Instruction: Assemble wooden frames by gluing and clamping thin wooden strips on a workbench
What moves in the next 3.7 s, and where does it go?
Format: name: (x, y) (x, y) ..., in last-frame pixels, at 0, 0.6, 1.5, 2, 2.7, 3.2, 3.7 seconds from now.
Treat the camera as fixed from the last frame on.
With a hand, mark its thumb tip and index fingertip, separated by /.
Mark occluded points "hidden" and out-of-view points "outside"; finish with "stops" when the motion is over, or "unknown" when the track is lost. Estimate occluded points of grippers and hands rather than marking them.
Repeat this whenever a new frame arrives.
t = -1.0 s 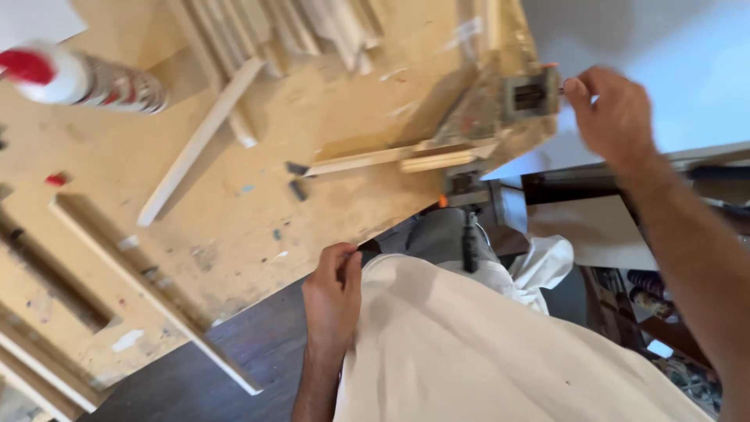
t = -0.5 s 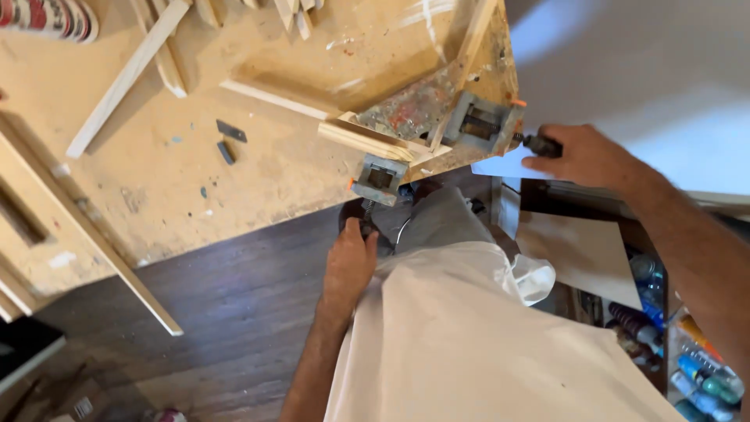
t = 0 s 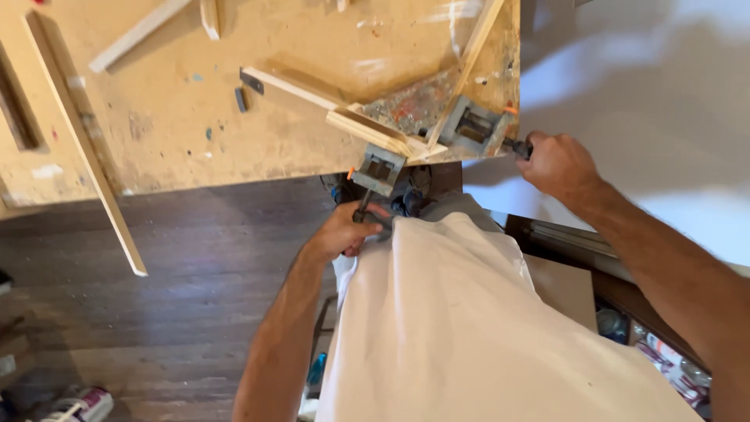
L-shaped wooden frame corner: (424, 150) (424, 150) (424, 150) (424, 150) (415, 136) (405, 66) (372, 68)
gray screw clamp with black handle: (476, 127) (476, 123) (471, 122) (458, 111) (462, 125) stops
gray screw clamp with black handle: (379, 170) (374, 162) (372, 161) (376, 149) (372, 158) stops
left hand: (379, 230)/(384, 215) (332, 217)/(349, 219) (331, 209)/(325, 210) (399, 156)/(355, 137) (385, 118)/(357, 94) (367, 89)/(361, 44) (306, 146)/(316, 120)
right hand: (513, 167)/(534, 160) (539, 160)/(546, 156) (520, 150)/(538, 125) (439, 132)/(462, 83) (474, 47)/(446, 42) (493, 10)/outside (364, 132)/(365, 82)

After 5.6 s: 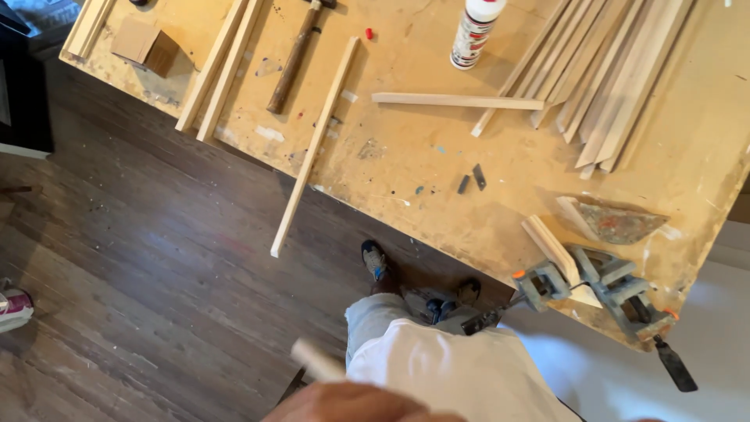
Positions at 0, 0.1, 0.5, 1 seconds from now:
L-shaped wooden frame corner: hidden (315, 319) (347, 296) (285, 222)

